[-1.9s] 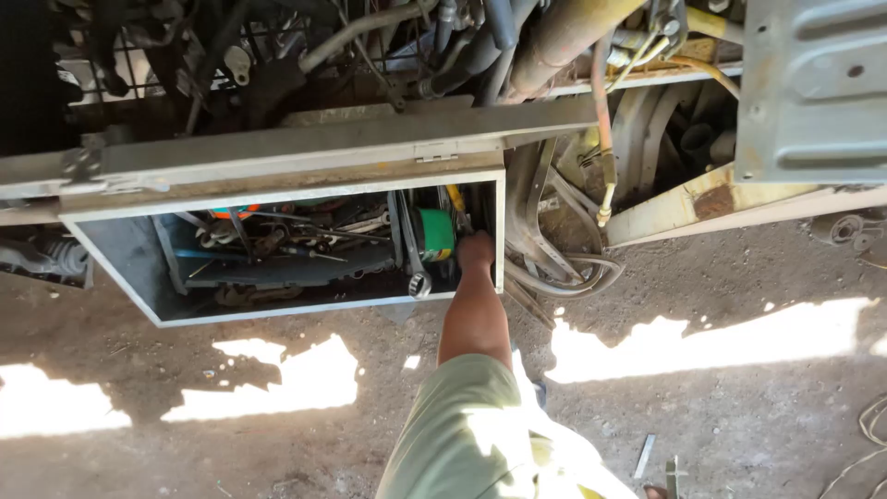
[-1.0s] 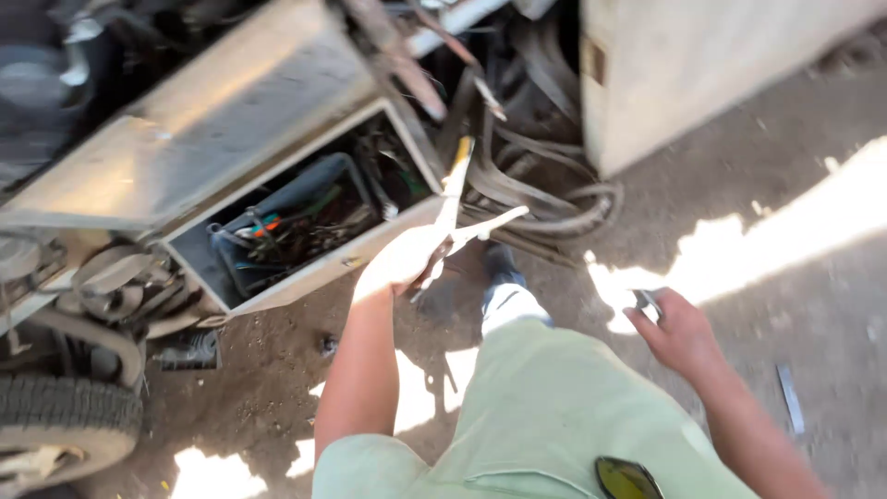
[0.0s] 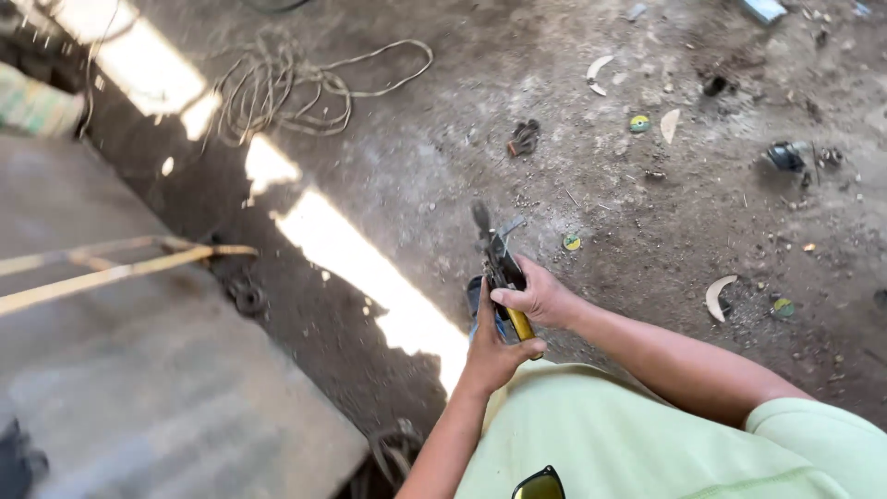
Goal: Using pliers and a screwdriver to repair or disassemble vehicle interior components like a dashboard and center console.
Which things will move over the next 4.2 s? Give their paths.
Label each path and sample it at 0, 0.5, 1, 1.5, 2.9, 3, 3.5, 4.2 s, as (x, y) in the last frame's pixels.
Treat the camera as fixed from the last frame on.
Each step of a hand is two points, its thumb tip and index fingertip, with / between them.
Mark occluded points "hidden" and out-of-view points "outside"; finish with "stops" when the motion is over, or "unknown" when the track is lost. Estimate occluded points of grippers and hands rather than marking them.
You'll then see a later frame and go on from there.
yellow-handled tin snips: (500, 270) (482, 119) outside outside outside outside outside outside
gray sheet metal strip: (510, 266) (520, 89) outside outside outside outside outside outside
left hand: (539, 343)/(488, 280) (502, 145)/(492, 113) outside outside outside outside outside outside
right hand: (497, 300)/(496, 271) (513, 102)/(509, 100) outside outside outside outside outside outside

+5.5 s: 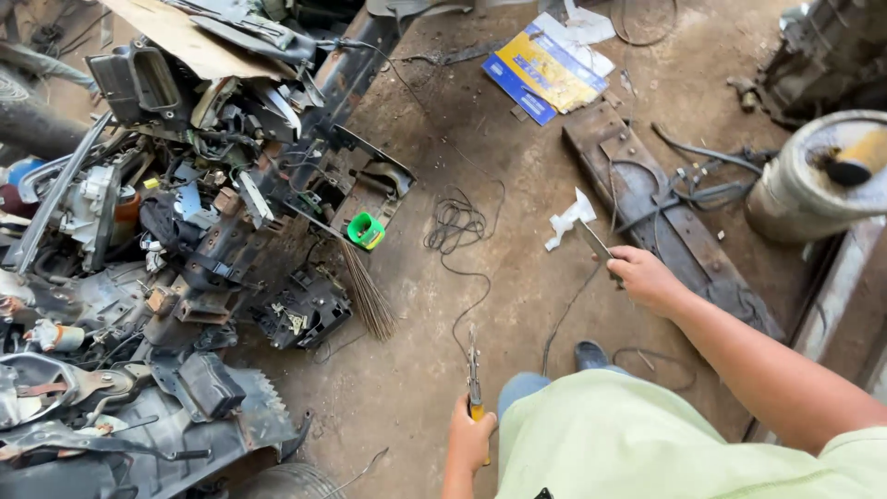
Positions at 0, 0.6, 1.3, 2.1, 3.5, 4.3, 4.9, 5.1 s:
yellow-handled tin snips: (474, 385) (425, 152) (427, 10) outside outside outside outside outside
gray sheet metal strip: (601, 245) (530, 77) outside outside outside outside outside outside
left hand: (490, 417)/(474, 399) (429, 171)/(416, 163) (431, 20)/(420, 17) outside outside outside outside outside
right hand: (609, 266)/(600, 263) (536, 84)/(537, 84) outside outside outside outside outside outside

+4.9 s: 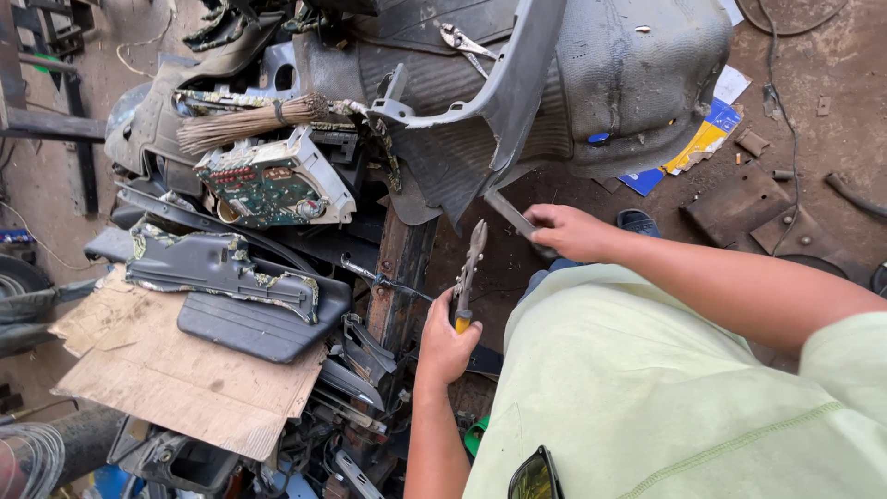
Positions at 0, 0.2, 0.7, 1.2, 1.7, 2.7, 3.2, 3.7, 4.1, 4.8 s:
yellow-handled tin snips: (466, 288) (461, 276) (518, 244) (504, 237) (513, 274) stops
gray sheet metal strip: (520, 223) (543, 238) (558, 222) (550, 187) (556, 139) (548, 151) (544, 157) (545, 161) (545, 162) (540, 154)
left hand: (475, 322)/(448, 288) (485, 309)/(468, 274) (536, 286)/(537, 245) (530, 274)/(520, 238) (522, 314)/(497, 272) (529, 313)/(502, 272) (530, 317)/(501, 277) (528, 317)/(512, 287) (527, 316)/(516, 294) (525, 316)/(510, 286)
right hand: (531, 234)/(523, 230) (569, 241)/(549, 231) (573, 230)/(574, 210) (561, 174)/(553, 175) (563, 114)/(554, 121) (544, 164)/(537, 160) (542, 169)/(535, 165) (541, 176)/(534, 170) (541, 176)/(534, 171) (535, 166)/(528, 160)

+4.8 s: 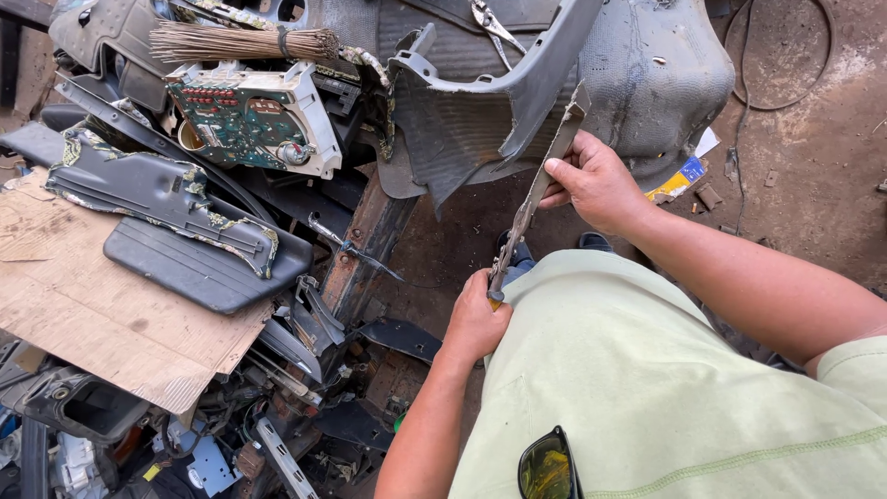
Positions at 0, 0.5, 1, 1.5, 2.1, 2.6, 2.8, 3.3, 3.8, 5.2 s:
yellow-handled tin snips: (504, 262) (506, 263) (506, 263) (502, 268) (511, 240) (510, 251) (512, 245) (515, 242) (513, 247) (515, 262)
gray sheet metal strip: (557, 150) (555, 152) (557, 154) (541, 171) (573, 135) (583, 122) (575, 129) (568, 133) (558, 142) (586, 127)
left hand: (504, 306)/(493, 274) (504, 304)/(494, 290) (505, 301)/(496, 285) (513, 294)/(501, 272) (505, 285)/(493, 254) (508, 285)/(497, 256) (512, 283)/(499, 252) (515, 288)/(502, 250) (510, 291)/(500, 263) (516, 306)/(502, 263)
right hand: (549, 160)/(544, 153) (548, 165)/(542, 156) (549, 165)/(543, 156) (550, 160)/(548, 152) (570, 140)/(564, 135) (574, 135)/(569, 127) (567, 142)/(560, 131) (556, 152)/(547, 137) (550, 160)/(542, 147) (575, 143)/(568, 138)

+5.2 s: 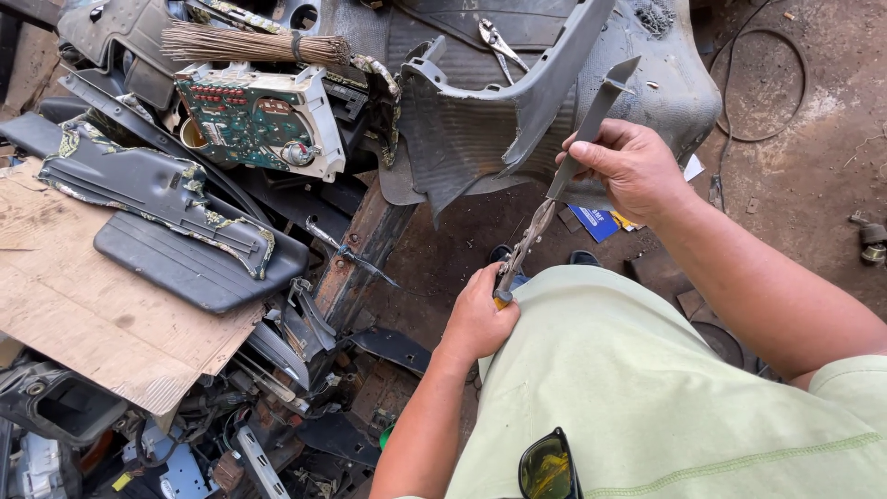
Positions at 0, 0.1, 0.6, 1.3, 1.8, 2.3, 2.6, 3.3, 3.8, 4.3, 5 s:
yellow-handled tin snips: (514, 262) (514, 262) (512, 267) (510, 261) (510, 257) (511, 251) (513, 251) (504, 261) (477, 263) (496, 284) (500, 283)
gray sheet metal strip: (588, 132) (583, 135) (570, 148) (556, 143) (543, 142) (555, 146) (547, 146) (558, 151) (551, 195) (550, 229) (544, 224)
left hand: (514, 305)/(501, 263) (514, 304)/(499, 264) (511, 306)/(500, 272) (510, 297)/(499, 291) (510, 295)/(495, 261) (513, 291)/(500, 264) (515, 290)/(502, 281) (505, 295)/(494, 287) (465, 301)/(453, 275) (475, 323)/(467, 307) (498, 321)/(484, 313)
right hand: (577, 147)/(570, 142) (573, 150)/(567, 148) (558, 165)/(552, 164) (544, 163)/(538, 163) (536, 164)/(531, 168) (540, 162)/(535, 164) (535, 165)/(532, 171) (565, 147)/(559, 114) (572, 190)/(558, 178) (577, 227)/(563, 216) (577, 214)/(563, 210)

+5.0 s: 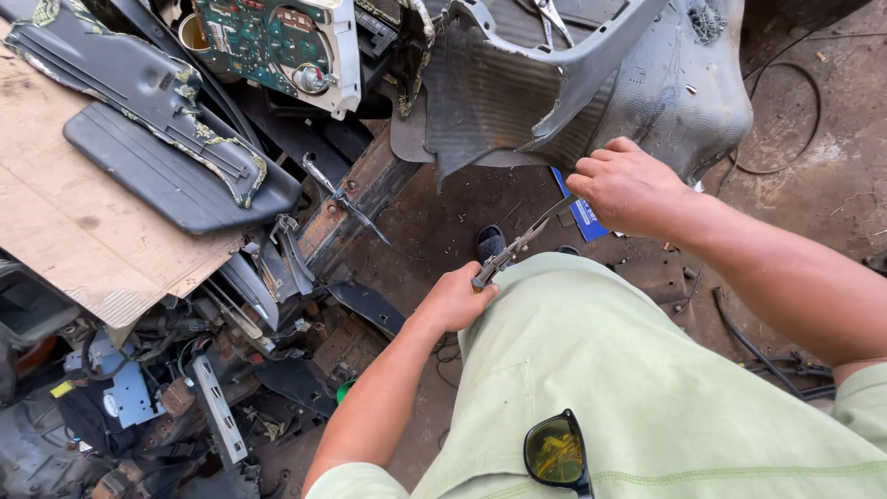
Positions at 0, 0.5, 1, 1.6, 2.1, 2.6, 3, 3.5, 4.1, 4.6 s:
yellow-handled tin snips: (502, 258) (499, 263) (456, 243) (516, 199) (507, 189) (527, 225) (531, 223) (534, 220) (538, 226) (538, 230)
gray sheet metal strip: (563, 205) (554, 212) (578, 144) (553, 187) (538, 194) (588, 154) (574, 160) (568, 162) (577, 166) (573, 168)
left hand: (493, 295)/(479, 284) (484, 305)/(480, 291) (448, 290)/(461, 261) (541, 242)/(488, 210) (540, 248)/(507, 188) (526, 278)/(518, 217) (527, 277)/(516, 214) (529, 271)/(517, 207) (528, 271)/(525, 222) (528, 275)/(526, 229)
right hand: (599, 201)/(585, 194) (592, 209)/(581, 202) (583, 173)/(583, 159) (537, 213)/(536, 218) (545, 216)/(527, 208) (591, 166)/(573, 157) (576, 173)/(570, 163) (571, 173)/(561, 169) (574, 183)/(564, 179) (571, 189)/(562, 183)

